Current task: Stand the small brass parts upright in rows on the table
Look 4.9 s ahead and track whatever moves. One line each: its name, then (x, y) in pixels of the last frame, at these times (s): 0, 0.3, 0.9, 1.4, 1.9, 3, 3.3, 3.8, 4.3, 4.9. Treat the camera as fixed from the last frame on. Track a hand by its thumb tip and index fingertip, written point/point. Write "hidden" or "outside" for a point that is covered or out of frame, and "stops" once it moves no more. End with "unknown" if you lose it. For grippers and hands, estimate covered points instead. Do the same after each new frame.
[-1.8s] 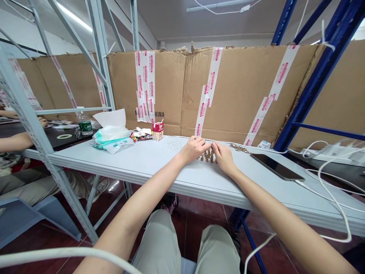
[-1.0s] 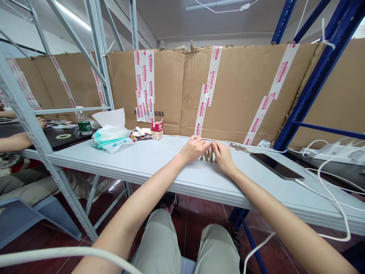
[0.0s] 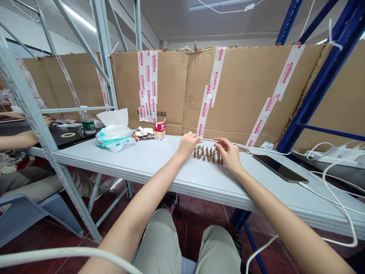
small brass part: (216, 144) (216, 146) (216, 148) (215, 149) (213, 151) (224, 152) (228, 156) (230, 159) (234, 163) (234, 163)
left hand: (203, 142)/(199, 143) (180, 134)/(179, 136) (169, 143)/(167, 144) (168, 144)/(165, 143) (167, 140)/(165, 141) (169, 143)/(167, 143) (168, 143)/(167, 144) (163, 140)/(167, 137) (166, 141)/(170, 138) (168, 141)/(170, 136)
right hand: (216, 144)/(214, 141) (217, 145)/(217, 144) (216, 147)/(216, 149) (215, 148)/(215, 149) (214, 149)/(213, 150) (224, 150)/(224, 152) (228, 153)/(228, 155) (230, 158)/(230, 158) (232, 155)/(232, 155) (250, 153)/(243, 151)

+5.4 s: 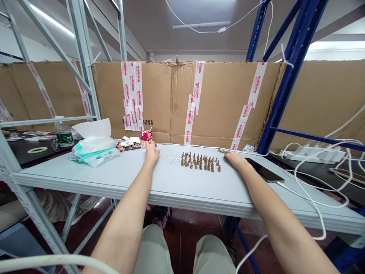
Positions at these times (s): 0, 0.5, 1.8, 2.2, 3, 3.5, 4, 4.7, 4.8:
small brass part: hidden (198, 144) (192, 144) stops
left hand: (156, 151)/(157, 146) (178, 146)/(179, 140) (188, 146)/(190, 143) (191, 148)/(188, 147) (190, 148)/(186, 149) (191, 149)/(187, 148) stops
right hand: (227, 158)/(225, 161) (197, 144)/(201, 145) (192, 143)/(195, 149) stops

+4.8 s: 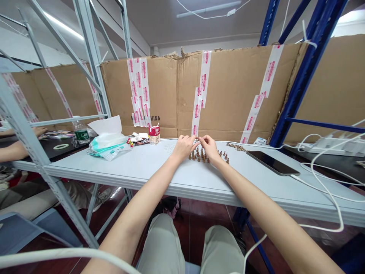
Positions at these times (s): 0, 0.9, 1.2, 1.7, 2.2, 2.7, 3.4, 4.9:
small brass part: (197, 139) (199, 138) (199, 138) (198, 140) (200, 141) (198, 143) (217, 151) (226, 156)
left hand: (199, 143)/(196, 140) (197, 142)/(195, 144) (196, 141)/(195, 142) (182, 136)/(184, 137) (164, 145)/(166, 145) (162, 148)/(163, 146) (159, 142)/(161, 139) (163, 144)/(167, 142)
right hand: (199, 137)/(202, 142) (201, 136)/(203, 142) (199, 137)/(199, 137) (199, 140)/(197, 140) (200, 140)/(200, 141) (198, 143)/(199, 145) (217, 149)/(216, 151) (249, 153)/(249, 148)

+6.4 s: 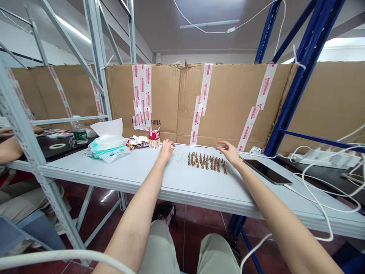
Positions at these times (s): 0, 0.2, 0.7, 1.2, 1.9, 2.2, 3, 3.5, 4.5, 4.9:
small brass part: (217, 147) (201, 141) (190, 144) (189, 145) (188, 145) (188, 145) (190, 145) stops
left hand: (174, 149)/(176, 147) (180, 145)/(178, 141) (173, 133)/(181, 137) (177, 135)/(183, 138) (179, 137)/(184, 140) (179, 137)/(184, 140) (184, 147)/(184, 141) (184, 148)/(185, 141) (190, 148)/(191, 149) (190, 147)/(191, 148)
right hand: (218, 147)/(218, 143) (201, 141)/(201, 141) (191, 143)/(190, 143) (190, 143)/(189, 144) (189, 145)/(188, 147) (189, 145)/(188, 147) (191, 145)/(189, 148) (190, 146)/(188, 148) (190, 146)/(192, 149) (193, 143)/(191, 152)

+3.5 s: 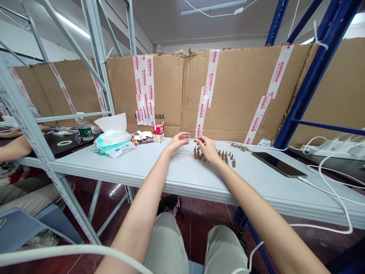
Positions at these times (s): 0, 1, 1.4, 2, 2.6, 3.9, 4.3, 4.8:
left hand: (190, 142)/(191, 135) (197, 142)/(198, 142) (197, 140)/(197, 142) (197, 141)/(197, 139) (198, 141)/(195, 142) (198, 139)/(195, 143) (199, 140)/(197, 141) (199, 140)/(196, 139)

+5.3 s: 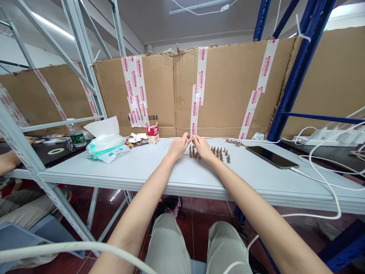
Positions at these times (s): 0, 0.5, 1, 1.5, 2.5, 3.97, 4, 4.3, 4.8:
small brass part: (192, 137) (192, 138) (190, 138) (190, 138) (191, 137) (187, 145) (187, 146) (188, 153) (186, 155)
left hand: (192, 139)/(189, 139) (192, 139)/(189, 138) (191, 139)/(188, 143) (191, 138)/(188, 145) (190, 136)/(188, 143) (175, 136)/(174, 137) (175, 136)/(174, 138) (173, 139)/(172, 141) (168, 143)/(166, 144)
right hand: (193, 136)/(192, 143) (193, 136)/(193, 143) (193, 136)/(193, 144) (192, 137)/(192, 144) (193, 135)/(194, 143) (187, 146)/(188, 146) (187, 146)/(188, 146) (188, 154)/(189, 154) (186, 156)/(187, 154)

